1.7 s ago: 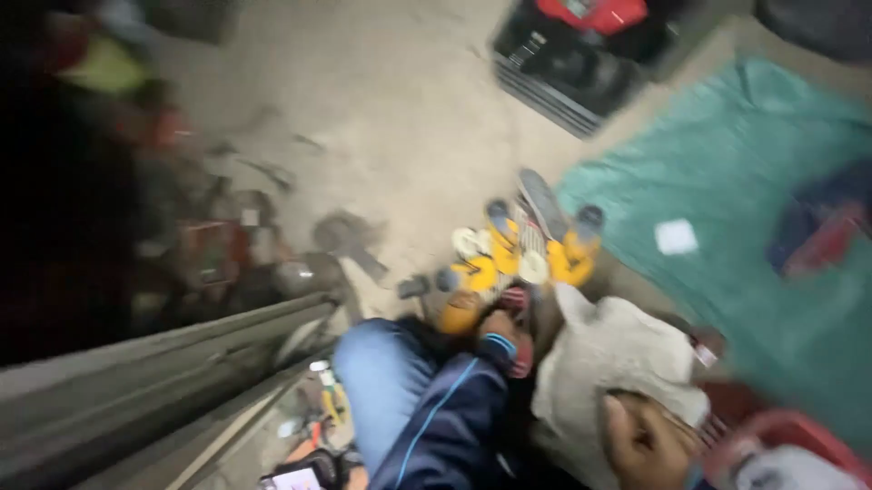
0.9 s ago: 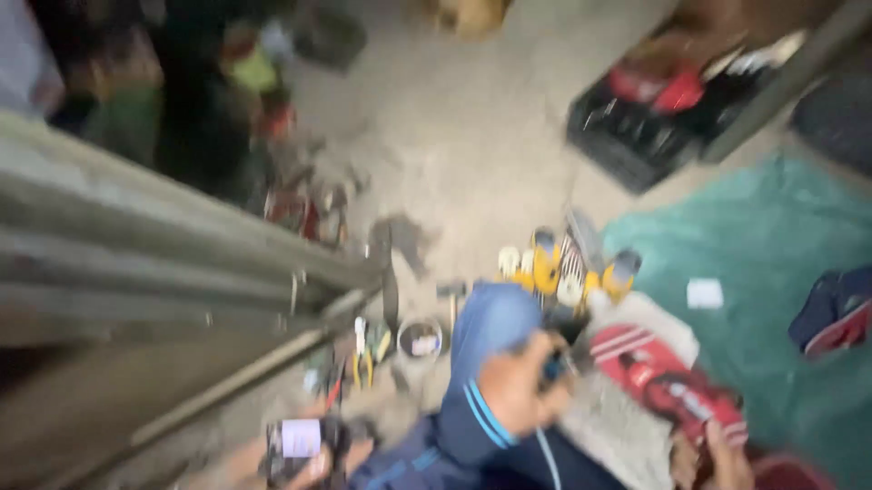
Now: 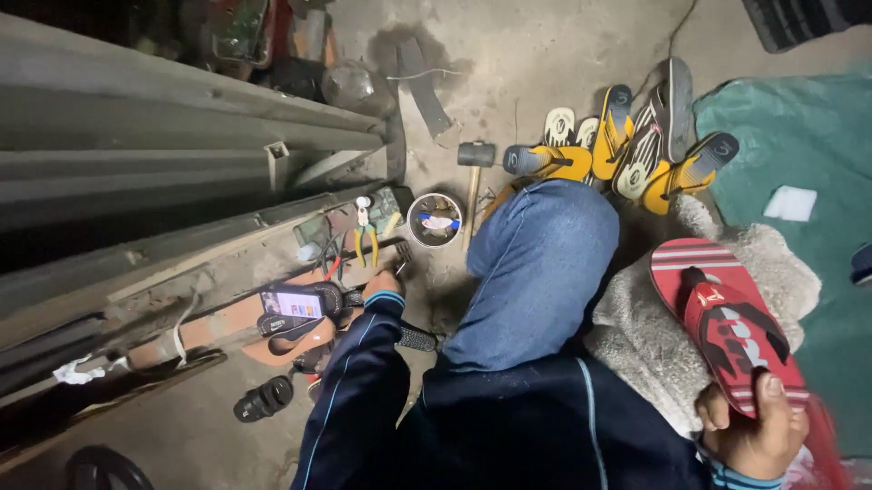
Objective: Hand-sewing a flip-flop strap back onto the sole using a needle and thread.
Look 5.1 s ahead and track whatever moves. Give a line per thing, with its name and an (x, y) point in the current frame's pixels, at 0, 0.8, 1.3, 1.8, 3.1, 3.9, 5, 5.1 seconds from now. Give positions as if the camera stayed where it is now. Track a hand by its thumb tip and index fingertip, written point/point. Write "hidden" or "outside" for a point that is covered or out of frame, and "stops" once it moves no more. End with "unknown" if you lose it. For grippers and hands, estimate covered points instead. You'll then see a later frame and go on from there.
red flip-flop with black strap: (726, 324) (735, 321) (741, 327) (749, 327) (732, 322) (777, 340) (647, 289) (648, 289)
wooden-handled sewing awl: hidden hidden hidden hidden outside (870, 384) (694, 286) (696, 288)
round tin can of supplies: (435, 219) (441, 217) (439, 198) (449, 168) stops
left hand: (399, 272)/(395, 264) (431, 238)/(440, 249) (425, 225)/(431, 229) (437, 221)/(448, 229) (736, 383)/(774, 364) (731, 359)/(767, 343) (610, 287)/(645, 280) (616, 289)/(648, 284)
right hand: (774, 380)/(744, 384) (788, 375)/(763, 362) (793, 381)/(771, 360) (802, 382)/(775, 358) (758, 364)/(739, 362) (782, 377)/(770, 356) (576, 327)/(632, 313) (577, 323)/(634, 310)

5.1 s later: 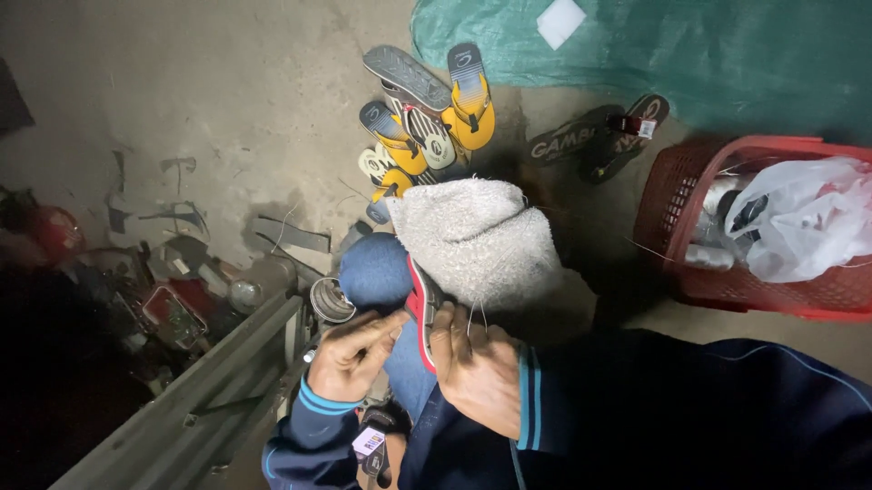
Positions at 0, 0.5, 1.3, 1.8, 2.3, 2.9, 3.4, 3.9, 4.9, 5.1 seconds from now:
red flip-flop with black strap: (421, 313) (421, 331) (421, 331) (421, 331) (421, 331) (421, 331) (404, 309) (453, 305) stops
wooden-handled sewing awl: (381, 331) (350, 365) (345, 439) (337, 429) (331, 420) (366, 383) hidden hidden (367, 393) (348, 399)
white sewing thread: (476, 314) hidden hidden (427, 401) (443, 325) (430, 314) (410, 317) (481, 299) (646, 258) (614, 241)
left hand: (397, 341)/(408, 318) (373, 356)/(367, 327) (508, 448)/(520, 413) (352, 418)/(367, 394) (372, 358)/(347, 334) (397, 357)/(399, 348) unknown
right hand: (409, 382)/(434, 331) (396, 440)/(451, 395) outside (536, 433)/(519, 424) (465, 336)/(440, 324) (444, 326)/(413, 302) (432, 335)/(398, 304) (546, 368)/(522, 327) unknown

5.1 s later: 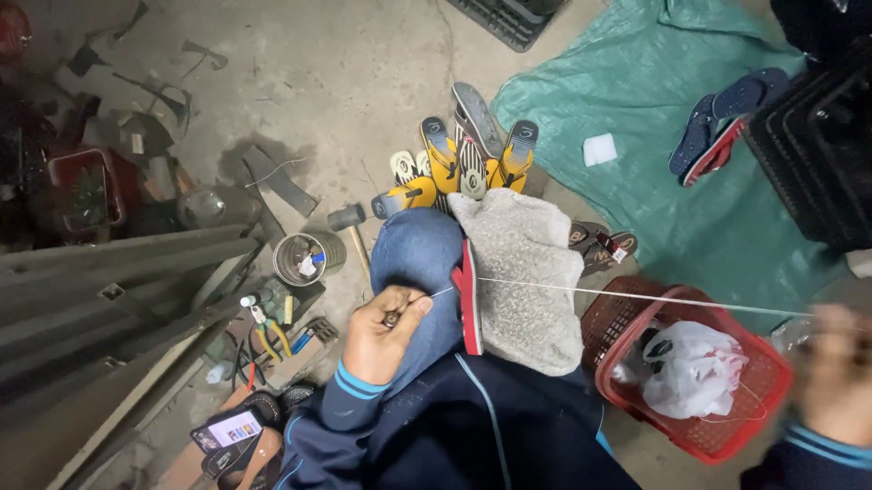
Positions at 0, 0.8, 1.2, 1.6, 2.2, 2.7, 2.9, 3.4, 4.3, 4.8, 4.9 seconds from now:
red flip-flop with black strap: (469, 295) (496, 273) (505, 281) (503, 279) (493, 270) (459, 298) (450, 298) (465, 301) (453, 304) (462, 305) (464, 305)
wooden-handled sewing awl: (411, 306) (455, 297) (498, 287) (518, 274) (503, 276) (474, 291) (469, 292) (491, 293) (454, 288) (466, 292) (463, 291)
white sewing thread: (640, 297) hidden hidden hidden (484, 288) (484, 288) (484, 288) (484, 288) (478, 288) (468, 293) (472, 293)
left hand: (429, 301)/(427, 310) (475, 293)/(469, 298) (465, 319)/(474, 290) (486, 314)/(505, 282) (463, 317)/(487, 285) (429, 325)/(455, 301) (421, 323)/(445, 301) (450, 318)/(465, 300) (424, 303)/(434, 296) (444, 307)/(453, 301) (445, 307)/(449, 305)

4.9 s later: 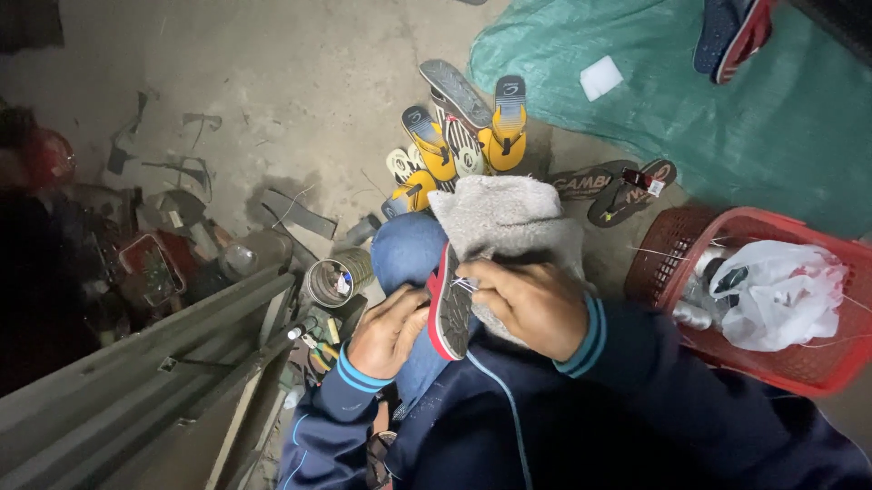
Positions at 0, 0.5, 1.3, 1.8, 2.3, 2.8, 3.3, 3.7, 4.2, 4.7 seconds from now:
red flip-flop with black strap: (450, 302) (441, 305) (453, 316) (453, 326) (443, 347) (402, 325) (402, 325) (402, 325) (461, 285) (478, 272)
wooden-handled sewing awl: (418, 301) (400, 322) (394, 329) (407, 335) (409, 337) (372, 351) (416, 322) (446, 313) (443, 305) (462, 290)
white sewing thread: (463, 284) (457, 289) (430, 308) (443, 312) (439, 315) (435, 303) (460, 294) (558, 273) (481, 278) (490, 265)
left hand: (431, 309)/(437, 306) (421, 313)/(398, 336) (407, 335)/(395, 323) (413, 342)/(418, 350) (441, 344)/(402, 358) (394, 347)/(374, 371) (431, 316)/(425, 341) (458, 319)/(453, 307) (462, 308)/(456, 309) (464, 291)/(479, 285)
right hand: (477, 293)/(461, 272) (481, 292)/(454, 262) (465, 290)/(455, 280) (486, 293)/(468, 285) (483, 297)/(471, 288) (513, 321)/(493, 271) (587, 311)/(557, 312) (540, 322)/(530, 326) (499, 311)/(511, 259) (526, 283)/(531, 290)

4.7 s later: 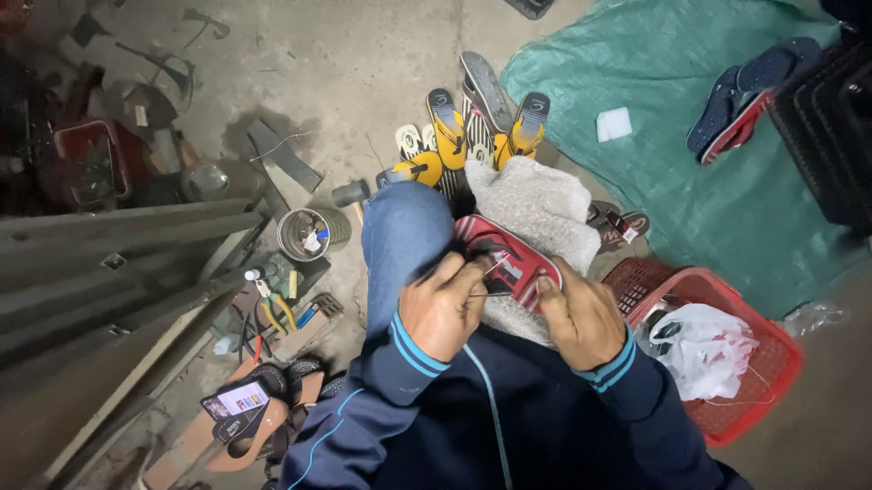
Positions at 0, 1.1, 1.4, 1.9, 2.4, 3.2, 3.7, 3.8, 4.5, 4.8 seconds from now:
red flip-flop with black strap: (507, 260) (510, 267) (508, 266) (507, 259) (507, 254) (511, 253) (507, 252) (505, 249) (486, 271) (470, 278)
wooden-handled sewing awl: (477, 275) (491, 281) (491, 285) (496, 293) (440, 279) (507, 273) (484, 281) (479, 279) (463, 274) (473, 272)
white sewing thread: (497, 260) (612, 267) (557, 280) (577, 296) hidden hidden (498, 251) (497, 252) (510, 265) hidden
left hand: (478, 276)/(496, 274) (503, 292)/(513, 285) (500, 292)/(511, 290) (502, 275)/(516, 280) (441, 298)/(449, 281) (498, 299)/(516, 283) (477, 296)/(500, 282) (468, 296)/(492, 278) (440, 299)/(473, 274) (449, 289)/(485, 265)
right hand: (541, 283)/(538, 292) (708, 245)/(671, 254) (544, 330)/(553, 265) (552, 308)/(563, 311) (569, 281)/(541, 256) (535, 280)/(536, 241) (513, 280)/(502, 251) (506, 280)/(502, 248) (481, 304)/(498, 282) (463, 328)/(489, 288)

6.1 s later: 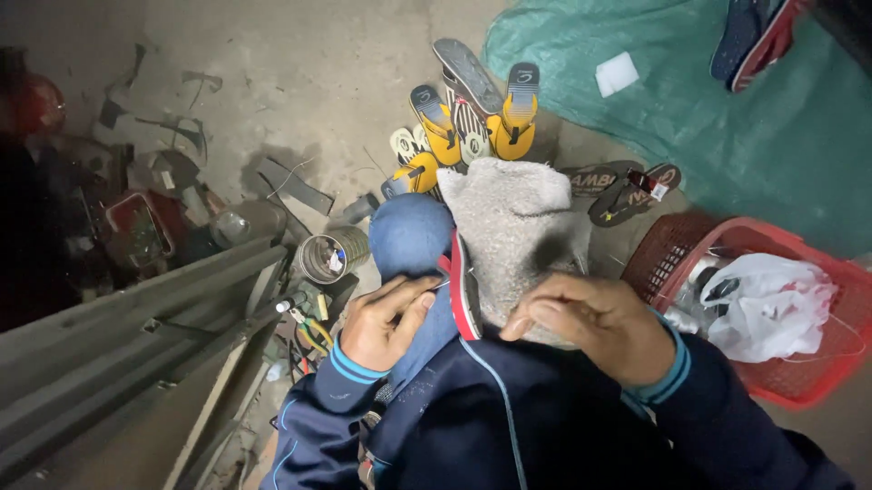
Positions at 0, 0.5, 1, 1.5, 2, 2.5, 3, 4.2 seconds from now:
red flip-flop with black strap: (462, 284) (462, 284) (462, 284) (462, 284) (462, 284) (455, 306) (469, 304) (464, 304)
wooden-handled sewing awl: (428, 289) (433, 291) (437, 293) (446, 290) (433, 298) (423, 318) (401, 314) (388, 328)
white sewing thread: (481, 299) (483, 271) (486, 277) (488, 274) (481, 284) (454, 294) (430, 303) (427, 309)
left hand: (429, 297)/(440, 285) (437, 297)/(445, 283) (435, 299)/(450, 287) (437, 298)/(461, 280) (447, 300)/(451, 299) (449, 312)/(405, 343) (412, 316)/(421, 313) (424, 328)/(379, 351)
right hand: (526, 310)/(508, 318) (504, 275)/(495, 257) (515, 317)/(499, 318) (509, 294)/(491, 287) (498, 291)/(478, 263) (480, 300)/(438, 268) (474, 290)/(461, 281) (490, 313)/(439, 283)

